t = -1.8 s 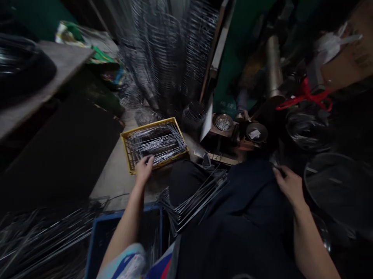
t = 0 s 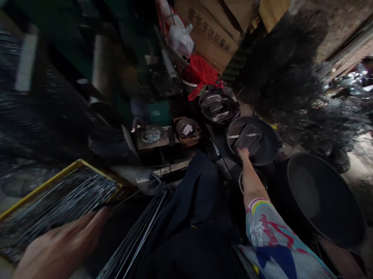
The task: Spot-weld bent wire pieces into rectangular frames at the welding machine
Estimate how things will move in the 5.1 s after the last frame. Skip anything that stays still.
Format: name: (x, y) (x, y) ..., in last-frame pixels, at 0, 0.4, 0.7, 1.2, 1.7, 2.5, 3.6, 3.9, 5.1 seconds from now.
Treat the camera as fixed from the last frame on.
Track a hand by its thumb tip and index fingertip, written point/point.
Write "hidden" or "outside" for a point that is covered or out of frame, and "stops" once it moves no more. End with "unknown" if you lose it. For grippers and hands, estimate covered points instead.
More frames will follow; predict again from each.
rectangular wire frame: hidden hidden (171, 202) (143, 205) (137, 207) (154, 194) (149, 186) (147, 185) (103, 106)
straight metal rod: hidden (236, 144) (226, 150) (215, 153) (174, 182) (123, 198) (151, 182) (151, 181) (101, 104)
right hand: (238, 147)/(240, 148) (237, 150)/(237, 149) (227, 165)/(229, 156) (218, 181)/(218, 162) (189, 219)/(175, 199) (154, 248)/(134, 229) (178, 224)/(155, 211) (177, 221)/(154, 208) (138, 130)/(134, 116)

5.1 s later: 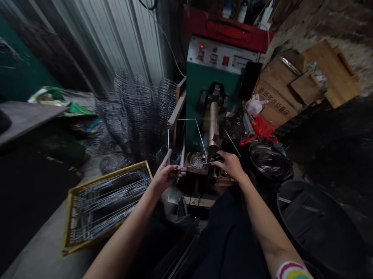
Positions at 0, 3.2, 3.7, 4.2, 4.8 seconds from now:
rectangular wire frame: (202, 141) hidden hidden (217, 207) (216, 195)
straight metal rod: (202, 139) hidden hidden (222, 220) (216, 204)
small metal piece: hidden hidden hidden outside (297, 245)
right hand: (213, 163)/(214, 152) outside/(305, 278) outside/(307, 276) outside (297, 249)/(294, 247)

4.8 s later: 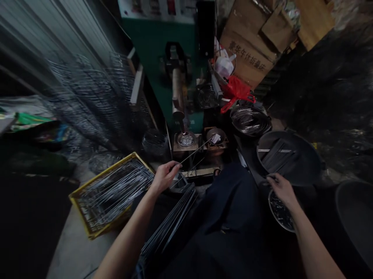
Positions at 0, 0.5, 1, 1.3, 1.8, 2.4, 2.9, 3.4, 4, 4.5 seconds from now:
rectangular wire frame: (195, 159) (193, 156) (184, 149) (180, 146) (179, 142) (179, 140) (177, 139) (180, 137) (180, 138) (181, 155)
straight metal rod: (196, 165) (190, 162) (182, 159) hidden hidden hidden hidden hidden hidden hidden
small metal piece: (268, 177) (247, 184) (200, 150) (184, 147) (182, 144) (182, 141) (180, 138) (182, 136) hidden hidden
left hand: (180, 165)/(183, 167) (183, 160)/(185, 163) (170, 166)/(174, 168) (167, 165)/(171, 165) (168, 161)/(172, 161) (168, 157)/(172, 158) (166, 154)/(172, 155) (168, 152)/(173, 155) (166, 143)/(169, 148) (164, 164)/(166, 168)
right hand: (267, 180)/(266, 179) (249, 185)/(249, 187) (201, 152)/(203, 156) (183, 147)/(186, 152) (182, 143)/(184, 147) (182, 139)/(185, 143) (181, 137)/(184, 142) (183, 136)/(186, 141) (185, 133)/(188, 138) (215, 173)/(217, 171)

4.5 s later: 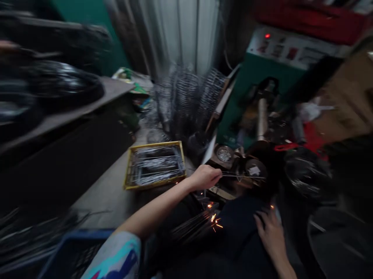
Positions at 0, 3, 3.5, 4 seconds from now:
rectangular wire frame: hidden (218, 224) (223, 222) (227, 226)
left hand: (218, 176)/(217, 180) outside/(152, 257) (173, 250)/(180, 233) (178, 258)/(179, 228)

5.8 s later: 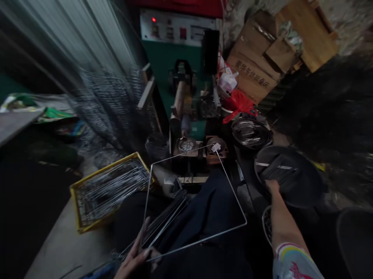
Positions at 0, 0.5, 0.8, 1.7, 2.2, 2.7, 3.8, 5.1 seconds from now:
rectangular wire frame: (191, 198) (185, 192) (180, 193) (183, 191) (177, 189) (181, 186) (181, 181) (171, 121)
straight metal rod: hidden (244, 163) (181, 183) (185, 185) (172, 185) (182, 184) (183, 181) (171, 120)
left hand: (151, 246)/(145, 223) (140, 245)/(144, 219) (138, 246)/(140, 219) (142, 243)/(143, 216) (137, 241)/(138, 213) (140, 240)/(140, 211) (139, 231)/(139, 204) (148, 145)/(145, 134)
right hand: (265, 181)/(266, 182) (249, 186)/(249, 176) (190, 218)/(184, 206) (190, 227)/(185, 209) (189, 237)/(176, 217) (194, 231)/(180, 213) (192, 223)/(181, 206) (183, 139)/(183, 130)

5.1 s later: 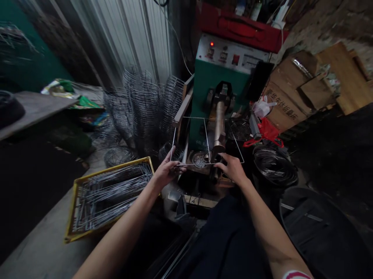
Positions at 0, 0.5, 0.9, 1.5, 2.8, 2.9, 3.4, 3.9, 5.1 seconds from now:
rectangular wire frame: (206, 141) (208, 140) (208, 162) (210, 216) (218, 191) (213, 188) (216, 186) (208, 178) (210, 169)
straight metal rod: (207, 140) (208, 139) (208, 162) (210, 212) (216, 197) (213, 196) (215, 198) (203, 187) (207, 176)
small metal piece: hidden hidden hidden hidden hidden outside (242, 204) (214, 184) (212, 172)
left hand: (179, 163)/(174, 148) (180, 162)/(175, 147) (172, 194)/(168, 171) (133, 178)/(171, 173) (202, 189)/(200, 188) (198, 189)/(197, 189) (198, 193)/(198, 195) (190, 190)/(192, 192) (193, 185)/(196, 186)
right hand: (216, 163)/(216, 153) (216, 163)/(218, 153) (244, 180)/(240, 178) (279, 245)/(271, 236) outside outside (244, 208)/(239, 204) (214, 185)/(213, 185) (213, 172)/(214, 176)

